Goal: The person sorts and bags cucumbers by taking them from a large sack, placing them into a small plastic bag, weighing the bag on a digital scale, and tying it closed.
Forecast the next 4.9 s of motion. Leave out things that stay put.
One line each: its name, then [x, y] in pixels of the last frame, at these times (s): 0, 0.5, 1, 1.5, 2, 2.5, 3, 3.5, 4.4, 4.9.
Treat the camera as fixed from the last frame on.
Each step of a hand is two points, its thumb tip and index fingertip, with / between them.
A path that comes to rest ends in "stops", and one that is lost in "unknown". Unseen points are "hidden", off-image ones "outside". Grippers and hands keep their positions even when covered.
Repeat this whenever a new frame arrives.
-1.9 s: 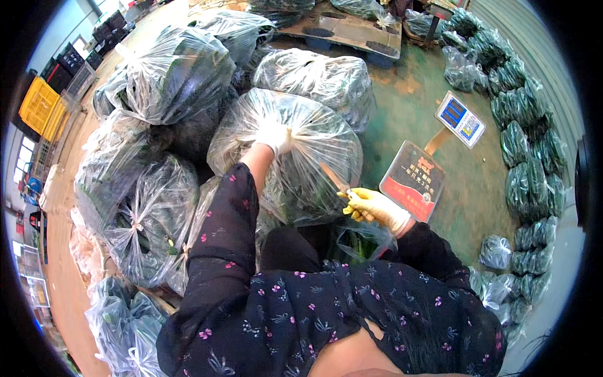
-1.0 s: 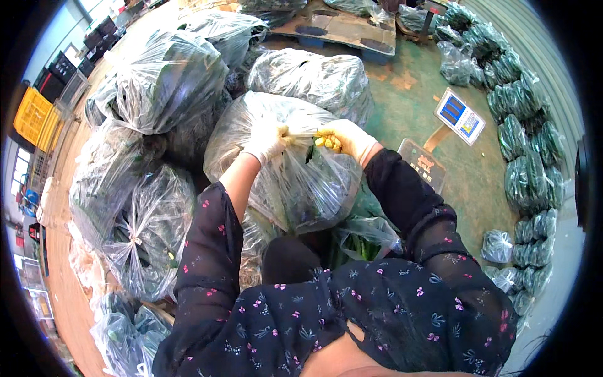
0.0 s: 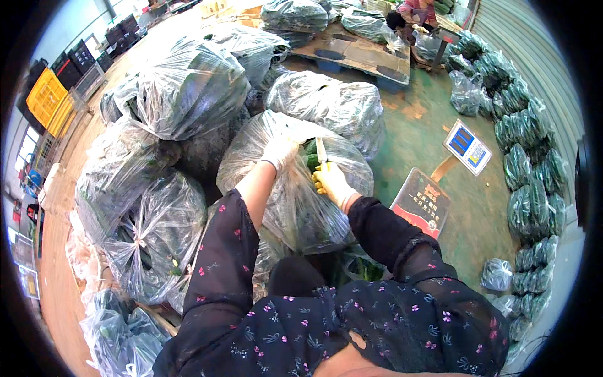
knife with yellow handle: [322, 156] [320, 159] [318, 151] [247, 142] [285, 161] [294, 164] [277, 143] [230, 196] [313, 180] [267, 199]
large plastic sack of cucumbers: [296, 179] [296, 178] [290, 180] [285, 175] [298, 174] [291, 175] [290, 176] [283, 176] [289, 195] [294, 183]
knotted piece of clear plastic: hidden hidden hidden [242, 189] [256, 200] [274, 203] [271, 201] [248, 241] [273, 265] [255, 254]
left hand: [299, 143]/[302, 145] [298, 144]/[301, 144] [295, 143]/[297, 143] [247, 205]/[248, 200] [230, 155]/[220, 154] [279, 162]/[264, 165] [260, 152]/[259, 157] [239, 230]/[239, 220] [265, 278]/[262, 271] [191, 248]/[191, 237]
right hand: [315, 174]/[319, 169] [314, 180]/[316, 176] [312, 171]/[315, 166] [259, 166]/[260, 163] [278, 188]/[279, 182] [286, 190]/[283, 186] [283, 162]/[284, 163] [250, 216]/[249, 207] [311, 219]/[304, 204] [285, 232]/[278, 208]

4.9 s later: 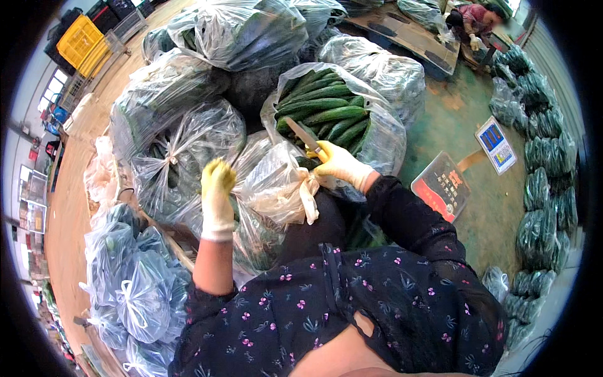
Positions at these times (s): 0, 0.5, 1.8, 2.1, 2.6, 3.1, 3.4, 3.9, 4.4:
knife with yellow handle: [305, 138] [297, 133] [309, 113] [293, 118] [307, 146] hidden hidden hidden hidden
knotted piece of clear plastic: [283, 188] [295, 189] [278, 188] [286, 191] [332, 207] [384, 182] [397, 187] [471, 188] [548, 67]
left hand: [226, 164]/[227, 157] [287, 167]/[294, 159] [255, 162]/[265, 165] [257, 156]/[269, 159] [340, 165]/[349, 172] [388, 125]/[396, 137] [406, 152]/[406, 157] [355, 206]/[350, 197] [353, 217]/[353, 208]
right hand: [316, 171]/[313, 148] [305, 159]/[307, 135] [311, 145]/[315, 132] [297, 142]/[302, 133] [321, 161]/[321, 153] [361, 184]/[361, 158] [364, 184]/[368, 160] [469, 196]/[464, 192] [518, 100]/[520, 98]

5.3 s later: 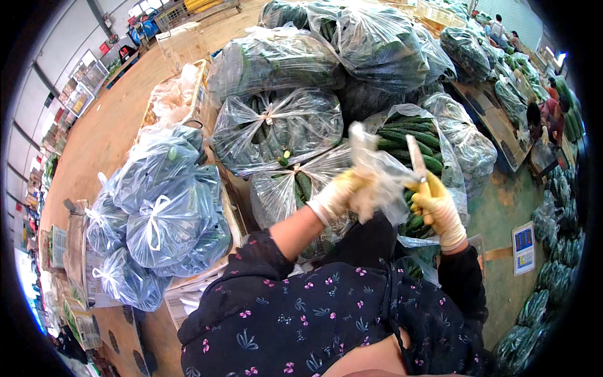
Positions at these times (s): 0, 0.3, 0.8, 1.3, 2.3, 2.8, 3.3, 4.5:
knife with yellow handle: [417, 165] [376, 170] [324, 192] stops
knotted piece of clear plastic: [375, 177] [313, 104] [176, 23] hidden hidden hidden hidden hidden
small clear plastic bag with cucumbers: [418, 264] [418, 264] [418, 264] [424, 282] [458, 297] [492, 282] [471, 280] [478, 269]
long green cucumber: [394, 194] [394, 194] [394, 194] [394, 194] [394, 194] [394, 194] [394, 194] [408, 189]
left hand: [370, 174]/[378, 172] [307, 110]/[311, 102] [182, 62]/[191, 62] [411, 261]/[405, 267] [433, 282]/[429, 290] [511, 229]/[511, 225] [442, 270]/[451, 252] [371, 169]/[374, 167]
right hand: [417, 196]/[415, 178] [372, 195]/[378, 166] [419, 202]/[420, 181] [428, 295]/[446, 276] [495, 290]/[495, 279] [514, 318]/[518, 311] [485, 319]/[496, 317] [412, 205]/[409, 198]

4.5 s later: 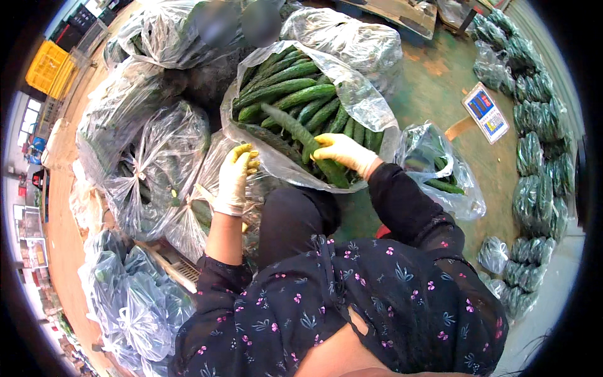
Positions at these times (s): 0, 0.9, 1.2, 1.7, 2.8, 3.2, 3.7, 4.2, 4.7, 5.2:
long green cucumber: [303, 139] [308, 112] hidden hidden hidden hidden hidden hidden hidden hidden
long green cucumber: hidden hidden hidden hidden [375, 131] [355, 137] [333, 132] [333, 132] hidden hidden
bunch of green cucumbers: hidden hidden hidden hidden hidden hidden [280, 84] [275, 89] [368, 167] [378, 155]
left hand: [248, 152]/[251, 145] [246, 125]/[244, 117] [258, 133]/[256, 123] [294, 143]/[292, 132] [335, 144]/[339, 138] [335, 145]/[337, 138] [258, 101]/[251, 86] [259, 105]/[249, 100] [351, 185]/[363, 195] [362, 190]/[362, 197]
right hand: [317, 155]/[312, 146] [316, 143]/[312, 124] [322, 153]/[317, 147] [391, 96]/[392, 80] [401, 166]/[381, 157] [369, 163]/[356, 160] [341, 181]/[339, 163] [362, 184]/[356, 171] [373, 162]/[342, 142] [380, 176]/[356, 154]

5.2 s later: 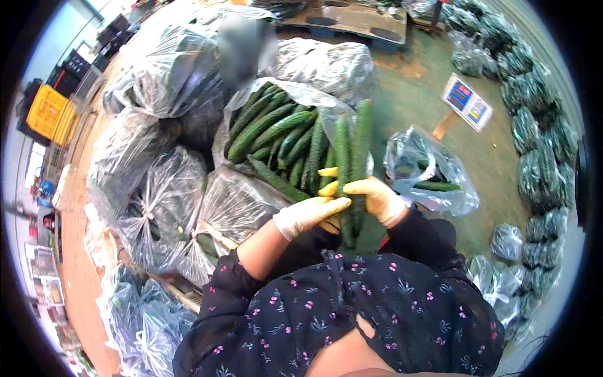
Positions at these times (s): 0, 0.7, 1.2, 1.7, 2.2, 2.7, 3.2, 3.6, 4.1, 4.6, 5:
bunch of green cucumbers: [352, 170] [387, 159] [382, 161] [381, 164] [380, 164] [380, 162] [377, 163] [370, 161] [391, 148] [385, 147] [395, 146]
long green cucumber: hidden hidden [247, 113] [221, 108] [294, 149] [287, 155] stops
long green cucumber: hidden hidden hidden hidden hidden [248, 107] [244, 106] [368, 162] [397, 149] [391, 151] [398, 148]
pair of green cucumbers: hidden hidden hidden hidden hidden hidden hidden hidden [253, 105] [258, 105] [214, 72]
left hand: [344, 205]/[348, 212] [274, 145]/[273, 133] [234, 136]/[233, 123] [221, 113]/[228, 108] [285, 166]/[278, 159] [254, 139]/[239, 136] [240, 125]/[239, 136] [364, 208]/[345, 201] [245, 120]/[240, 117] [252, 126]/[239, 116] [223, 81]/[221, 75]
right hand: [353, 189]/[330, 173] [379, 179]/[369, 158] [376, 179]/[368, 160] [376, 181]/[364, 163] [374, 182]/[363, 164] [374, 179]/[366, 164] [373, 179]/[364, 165] [367, 173]/[352, 164] [387, 163]/[374, 145] [379, 172]/[370, 154] [389, 168]/[379, 145]

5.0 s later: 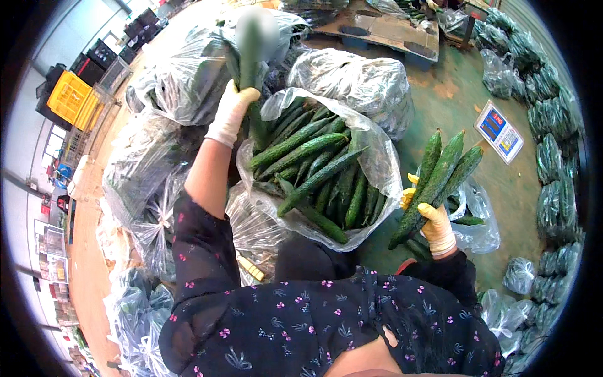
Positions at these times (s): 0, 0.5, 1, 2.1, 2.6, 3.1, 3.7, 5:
small clear plastic bag with cucumbers: [469, 215] [469, 215] [469, 215] [469, 215] [474, 209] [469, 210] [464, 199] [468, 201]
bunch of green cucumbers: [433, 187] [431, 199] [423, 191] [522, 248] [486, 262] [478, 235] [483, 198] [483, 198]
pair of green cucumbers: [247, 80] [346, 175] [404, 188] hidden hidden hidden hidden hidden
left hand: [256, 92]/[255, 84] [340, 171]/[369, 155] [410, 198]/[401, 166] [433, 207]/[418, 194] [461, 187]/[463, 183] [466, 199]/[464, 189] [460, 138]/[460, 151] [432, 154]/[425, 139]
right hand: [423, 207]/[415, 178] [420, 215]/[399, 186] [410, 202]/[401, 182] [526, 253]/[509, 221] [485, 270]/[463, 254] [484, 230]/[465, 218] [494, 194]/[494, 194] [498, 220]/[492, 216]

